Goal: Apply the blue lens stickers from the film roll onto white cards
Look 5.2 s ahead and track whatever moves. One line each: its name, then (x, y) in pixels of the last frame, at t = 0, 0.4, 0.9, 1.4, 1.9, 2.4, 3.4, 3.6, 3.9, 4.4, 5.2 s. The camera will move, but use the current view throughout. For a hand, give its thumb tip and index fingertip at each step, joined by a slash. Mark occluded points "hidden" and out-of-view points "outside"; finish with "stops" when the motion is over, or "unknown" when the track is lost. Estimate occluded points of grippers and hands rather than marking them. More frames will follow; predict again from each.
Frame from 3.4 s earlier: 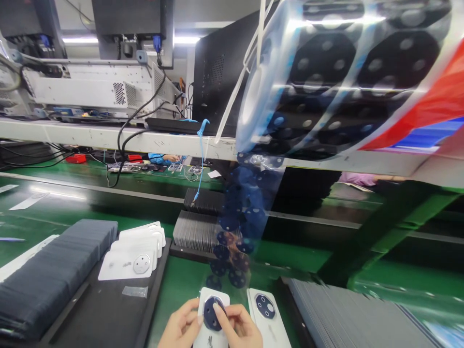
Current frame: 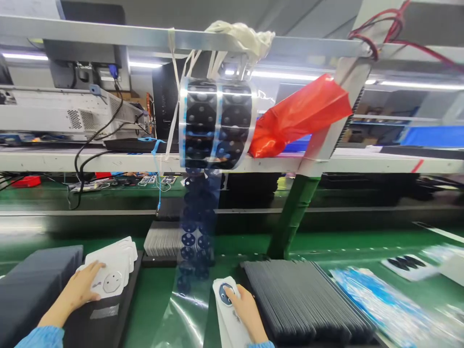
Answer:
white phone-back card: (98, 285) (97, 286) (97, 288) (137, 290) (161, 298) (162, 310) (159, 315) (159, 314) (160, 313) (161, 309) (162, 296)
left hand: (90, 294)/(103, 267) (91, 294)/(102, 272) (95, 287)/(99, 277) (150, 268)/(153, 276) (182, 276)/(182, 286) (180, 286)/(181, 281) (180, 284)/(183, 286) (179, 283)/(182, 286) (179, 284)/(181, 287) (178, 284)/(178, 287) (159, 270)/(162, 274)
right hand: (226, 287)/(229, 296) (224, 289)/(227, 295) (227, 289)/(230, 298) (228, 284)/(236, 272) (187, 289)/(183, 281) (189, 293)/(181, 291) (186, 296)/(180, 291) (188, 298)/(179, 293) (188, 297)/(181, 295) (187, 298)/(182, 305) (199, 286)/(204, 286)

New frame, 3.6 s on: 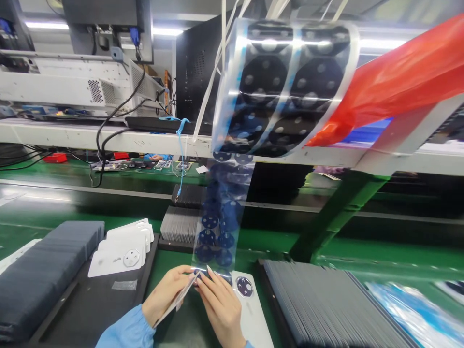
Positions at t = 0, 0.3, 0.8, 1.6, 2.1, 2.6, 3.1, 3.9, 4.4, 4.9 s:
white phone-back card: (177, 300) (179, 299) (179, 295) (180, 282) (210, 305) (205, 310) stops
round blue lens sticker: hidden hidden hidden (216, 283) (210, 283) (207, 287) (207, 286) (206, 287) (204, 287) (202, 291)
left hand: (198, 273)/(199, 275) (198, 274)/(198, 275) (196, 272)/(195, 275) (177, 256)/(179, 259) (204, 285)/(206, 285) (198, 287)/(203, 280) (199, 289)/(203, 282) (201, 289)/(204, 293) (200, 285)/(203, 286) (200, 286)/(203, 284)
right hand: (206, 288)/(197, 282) (206, 287)/(198, 284) (205, 288)/(199, 294) (219, 279)/(223, 279) (215, 280)/(220, 280) (210, 285)/(215, 285) (209, 283)/(214, 285) (207, 287)/(212, 289) (208, 285)/(210, 287) (207, 296)/(203, 300)

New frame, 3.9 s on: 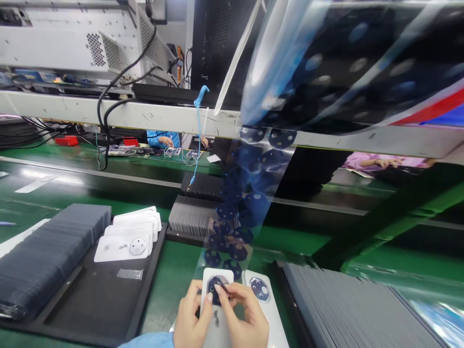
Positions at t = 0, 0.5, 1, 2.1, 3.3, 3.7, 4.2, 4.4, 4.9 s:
white phone-back card: (216, 315) (215, 315) (214, 318) (215, 305) (219, 311) stops
left hand: (212, 291)/(215, 295) (212, 288)/(213, 286) (211, 288)/(214, 284) (203, 280)/(207, 271) (210, 289)/(210, 275) stops
right hand: (220, 290)/(224, 292) (222, 289)/(224, 291) (221, 302)/(215, 305) (222, 292)/(233, 290) (219, 284)/(228, 282) stops

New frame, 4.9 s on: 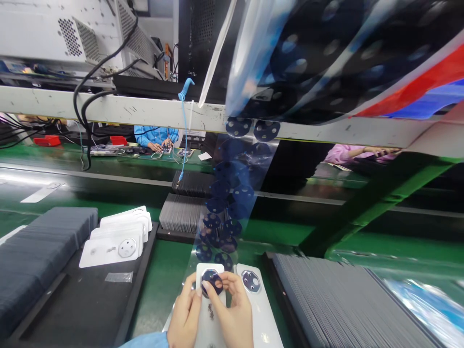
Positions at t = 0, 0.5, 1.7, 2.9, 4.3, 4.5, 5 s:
white phone-back card: (210, 310) (210, 311) (203, 303) (207, 312) (207, 313) (207, 313) (205, 308)
round blue lens sticker: (212, 283) (211, 283) (201, 297) (209, 283) stops
left hand: (201, 286)/(204, 273) (199, 286)/(202, 271) (194, 277)/(195, 267) (197, 284)/(202, 275) (199, 285)/(202, 276) (197, 287)/(202, 277) (198, 293)/(199, 281)
right hand: (208, 283)/(216, 280) (208, 282)/(216, 280) (205, 296)/(213, 293) (209, 285)/(217, 282) (208, 285)/(216, 281) (207, 286)/(217, 282) (205, 290)/(212, 282)

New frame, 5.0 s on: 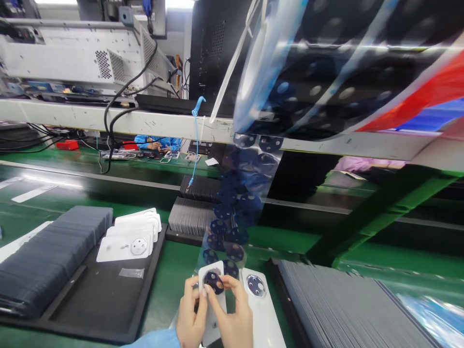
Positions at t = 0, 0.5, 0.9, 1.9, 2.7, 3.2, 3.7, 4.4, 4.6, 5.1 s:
white phone-back card: (212, 304) (212, 304) (214, 306) (223, 302) (263, 300) (270, 317) stops
round blue lens sticker: (213, 282) (211, 280) (211, 278) (220, 277) (262, 286) (262, 290) stops
white phone-back card: (124, 248) (124, 248) (124, 248) (124, 248) (121, 248) (164, 277) (182, 297) (186, 305) (188, 309) (182, 295)
left hand: (206, 289)/(207, 279) (206, 286)/(202, 279) (212, 284)/(204, 276) (225, 279)/(216, 278) (128, 256)/(131, 236) (169, 249)/(169, 251) (187, 265)/(187, 272) (189, 275)/(188, 284) (192, 281)/(190, 288) (183, 264)/(181, 276)
right hand: (212, 287)/(219, 281) (214, 284)/(230, 264) (216, 281)/(219, 266) (239, 275)/(228, 270) (261, 272)/(259, 263) (227, 269)/(234, 248) (215, 286)/(220, 263) (212, 286)/(213, 274) (219, 284)/(215, 275) (219, 292)/(221, 299)

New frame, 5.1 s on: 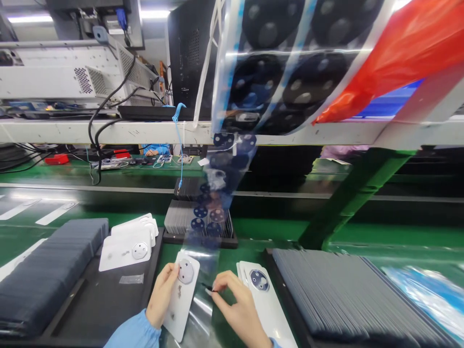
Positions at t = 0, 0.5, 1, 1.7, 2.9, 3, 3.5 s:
white phone-back card: (181, 295) (188, 302) (195, 309) (195, 310) stops
left hand: (180, 264)/(180, 276) (185, 272)/(188, 272) (195, 283)/(202, 277) (196, 283)/(203, 276) (195, 282)/(202, 276) (194, 282)/(202, 275) (200, 288)/(202, 280)
right hand: (216, 287)/(218, 294) (211, 280)/(217, 283) (205, 282)/(212, 284) stops

